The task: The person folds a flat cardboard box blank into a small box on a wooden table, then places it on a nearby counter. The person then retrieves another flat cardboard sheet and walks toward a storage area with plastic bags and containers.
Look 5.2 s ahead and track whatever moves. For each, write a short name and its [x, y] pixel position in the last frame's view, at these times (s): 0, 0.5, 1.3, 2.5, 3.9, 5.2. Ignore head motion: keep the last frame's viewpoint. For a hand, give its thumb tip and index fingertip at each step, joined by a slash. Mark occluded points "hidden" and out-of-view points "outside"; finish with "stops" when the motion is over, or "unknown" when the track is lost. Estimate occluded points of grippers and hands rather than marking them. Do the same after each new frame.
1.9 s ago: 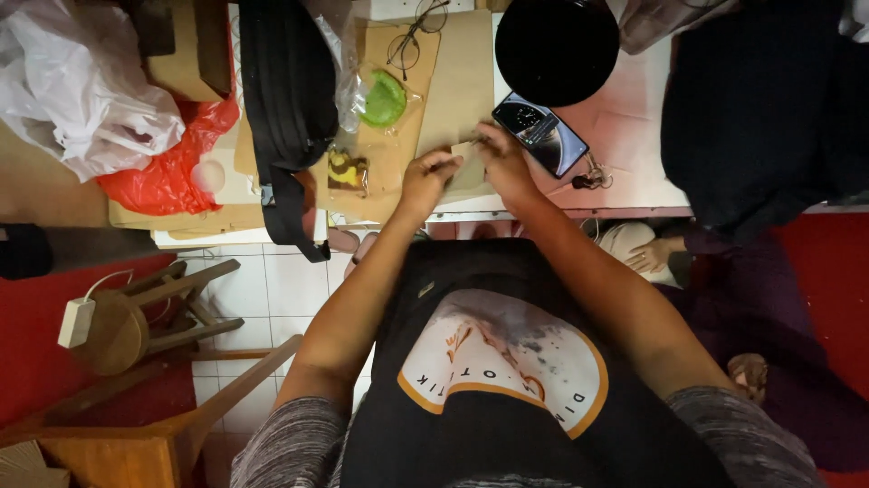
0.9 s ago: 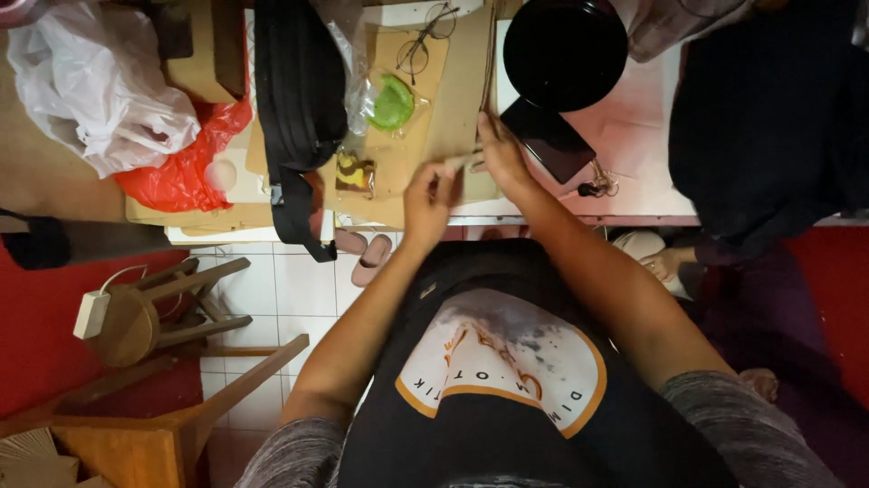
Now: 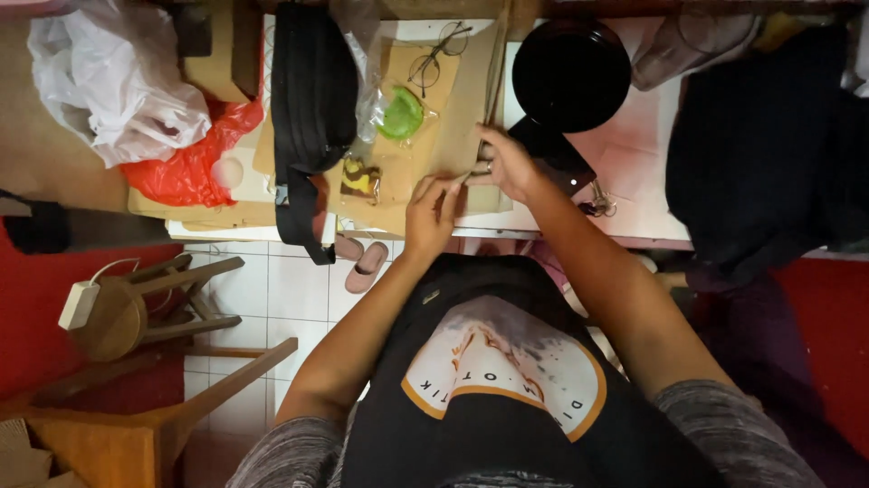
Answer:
brown paper sheets: [464, 119] [457, 117] [519, 164] [543, 317] outside outside
wrapped yellow and brown cake slice: [360, 180] [360, 180] [360, 180] [424, 187] [263, 478] hidden
left hand: [457, 186]/[460, 189] [428, 207]/[421, 166] [430, 239]/[439, 195] [414, 179]/[416, 165] outside outside
right hand: [474, 122]/[471, 126] [467, 115]/[471, 113] [554, 175]/[546, 174] [536, 357]/[548, 344] outside outside

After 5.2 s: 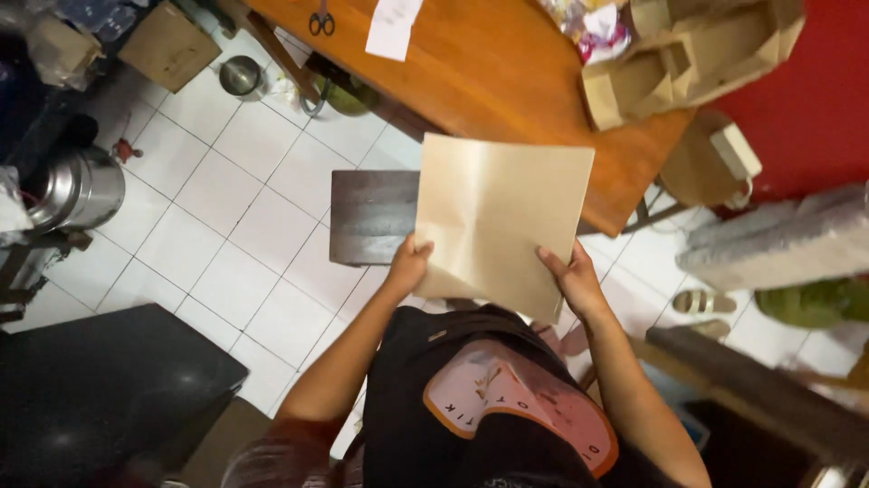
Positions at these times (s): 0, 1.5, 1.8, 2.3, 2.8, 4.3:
brown paper sheets: [500, 220] [481, 86] [475, 80] [467, 75] stops
left hand: [432, 244]/[427, 235] [434, 40]/[420, 16] [437, 55]/[420, 24] [496, 99]/[496, 88] [437, 231]/[438, 224] outside
right hand: [535, 247]/[544, 233] [514, 99]/[517, 107] [518, 79]/[522, 83] [543, 120]/[545, 114] [473, 239]/[461, 243] [54, 248]/[30, 210]

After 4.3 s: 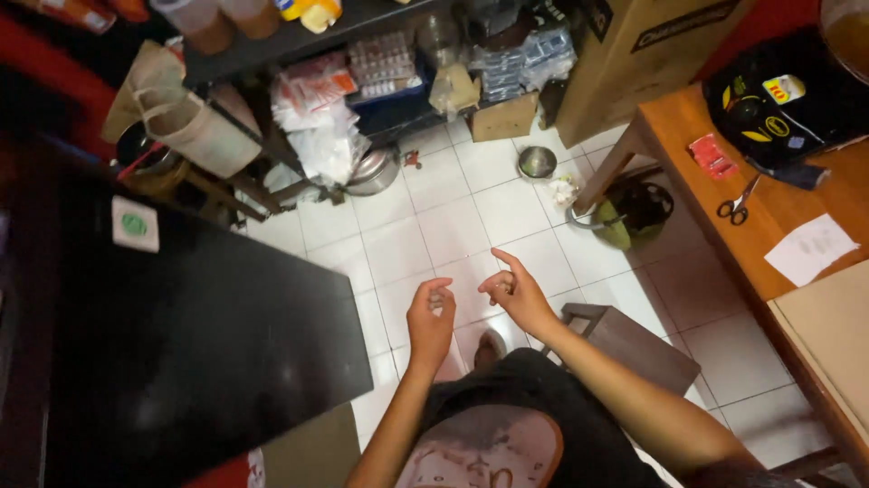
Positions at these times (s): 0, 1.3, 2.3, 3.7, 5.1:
left hand: [447, 299]/[448, 283] outside outside outside outside
right hand: [491, 290]/[494, 250] [594, 7]/outside outside outside outside

